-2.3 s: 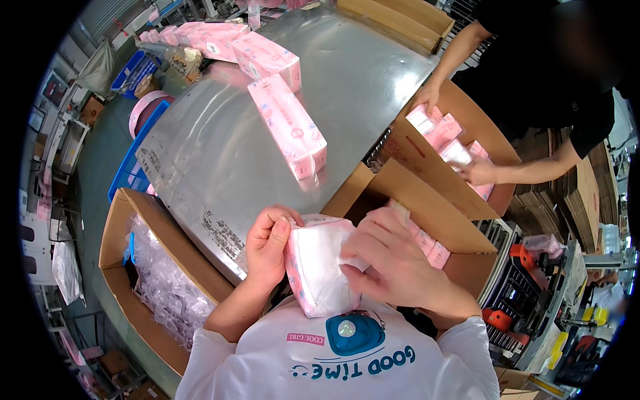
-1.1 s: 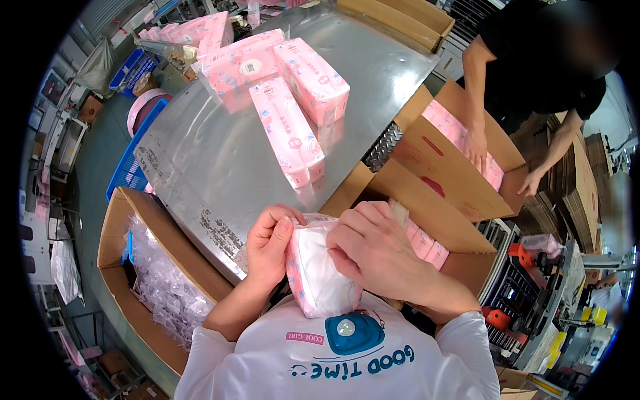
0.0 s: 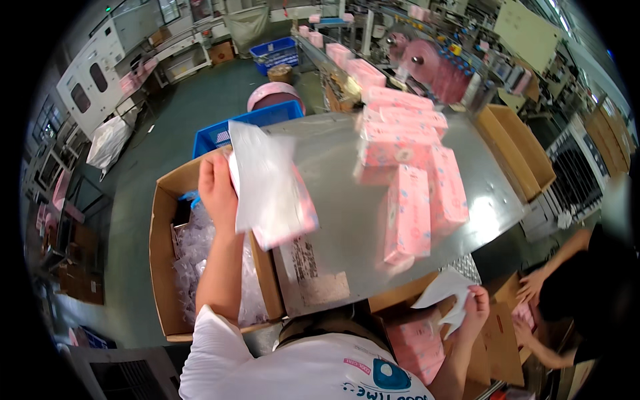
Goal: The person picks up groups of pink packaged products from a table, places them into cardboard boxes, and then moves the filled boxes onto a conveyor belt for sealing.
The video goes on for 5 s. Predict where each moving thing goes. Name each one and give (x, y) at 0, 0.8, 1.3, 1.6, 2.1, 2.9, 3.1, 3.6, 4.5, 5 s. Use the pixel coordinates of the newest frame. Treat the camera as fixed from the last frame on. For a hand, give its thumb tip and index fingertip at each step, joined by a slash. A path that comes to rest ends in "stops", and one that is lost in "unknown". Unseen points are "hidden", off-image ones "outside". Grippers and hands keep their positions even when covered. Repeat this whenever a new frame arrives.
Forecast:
opened pink tissue pack: (275, 198) (213, 163) stops
white tissue sheet: (445, 295) (350, 230) (196, 222) (132, 246) (146, 247) (171, 248) (178, 248) stops
pink tissue pack: (409, 212) (409, 212) (409, 212) (409, 212) (409, 220) (345, 219) (360, 209) (352, 219) stops
pink tissue pack: (448, 188) (448, 188) (448, 188) (443, 190) (441, 210) (393, 224) (415, 238) (410, 312) (396, 313) (396, 313)
left hand: (219, 157)/(229, 160) (191, 140)/(187, 138) (182, 210)/(194, 219) (114, 233)/(125, 242) (187, 253)/(172, 241) (357, 234)/(361, 199) (390, 247)/(393, 212) (399, 322)/(404, 302) (410, 317)/(416, 305) (240, 301)/(223, 291)
right hand: (467, 297)/(470, 291) (373, 228)/(370, 223) (332, 248)/(324, 226) (447, 197)/(450, 184) (438, 221)/(441, 215) (375, 227)/(403, 196) (413, 244)/(442, 222) (399, 334)/(418, 326) (430, 304)/(432, 293) (441, 176)/(461, 167)

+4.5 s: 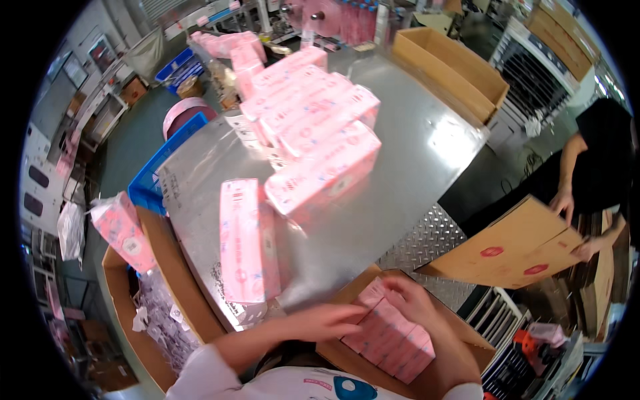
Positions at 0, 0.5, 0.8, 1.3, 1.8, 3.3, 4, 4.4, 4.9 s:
pink tissue pack: (246, 240) (246, 240) (246, 240) (246, 240) (246, 240) (189, 260) (267, 242) (364, 309) (390, 315)
row of pink tissue packs: (312, 130) (320, 122) (335, 128) (332, 132) (332, 132) (289, 257) (396, 287) (412, 342) (422, 345)
clear plastic bag: hidden hidden (209, 332) (151, 298) (392, 326) hidden hidden hidden hidden
left hand: (355, 330)/(364, 308) (218, 339)/(202, 336) (217, 314)/(219, 310) (145, 293)/(151, 302) (380, 322)/(385, 310) (188, 253)/(174, 235) (269, 242)/(282, 228) (356, 321)/(365, 308) (381, 331)/(406, 314)
right hand: (384, 299)/(385, 282) (350, 137)/(375, 115) (377, 126)/(389, 113) (310, 278)/(302, 250) (427, 317)/(424, 308) (352, 226)/(366, 232) (495, 343)/(495, 322) (414, 398)/(418, 392) (422, 376)/(457, 365)

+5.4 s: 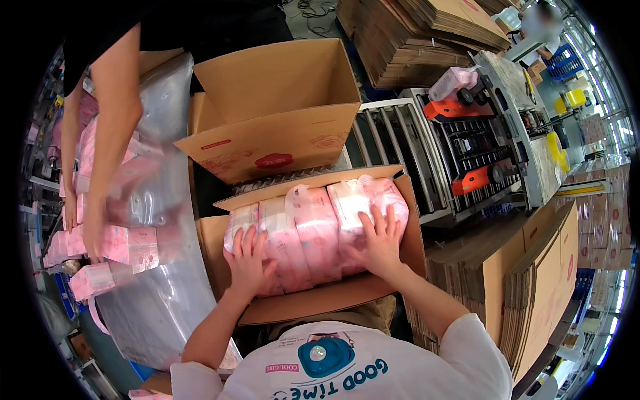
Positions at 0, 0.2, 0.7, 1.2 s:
pink tissue pack: (250, 250) (257, 260) (268, 261) (312, 244)
row of pink tissue packs: (318, 238) (321, 247) (350, 246) (368, 237)
open cardboard box: (315, 248) (315, 248) (326, 242) (363, 228)
left hand: (274, 262)/(263, 235) (276, 239)/(265, 209) (245, 298)/(254, 290) (315, 270)/(294, 239)
right hand: (350, 249)/(364, 212) (334, 220)/(353, 192) (407, 240)/(413, 242) (413, 267)/(414, 246)

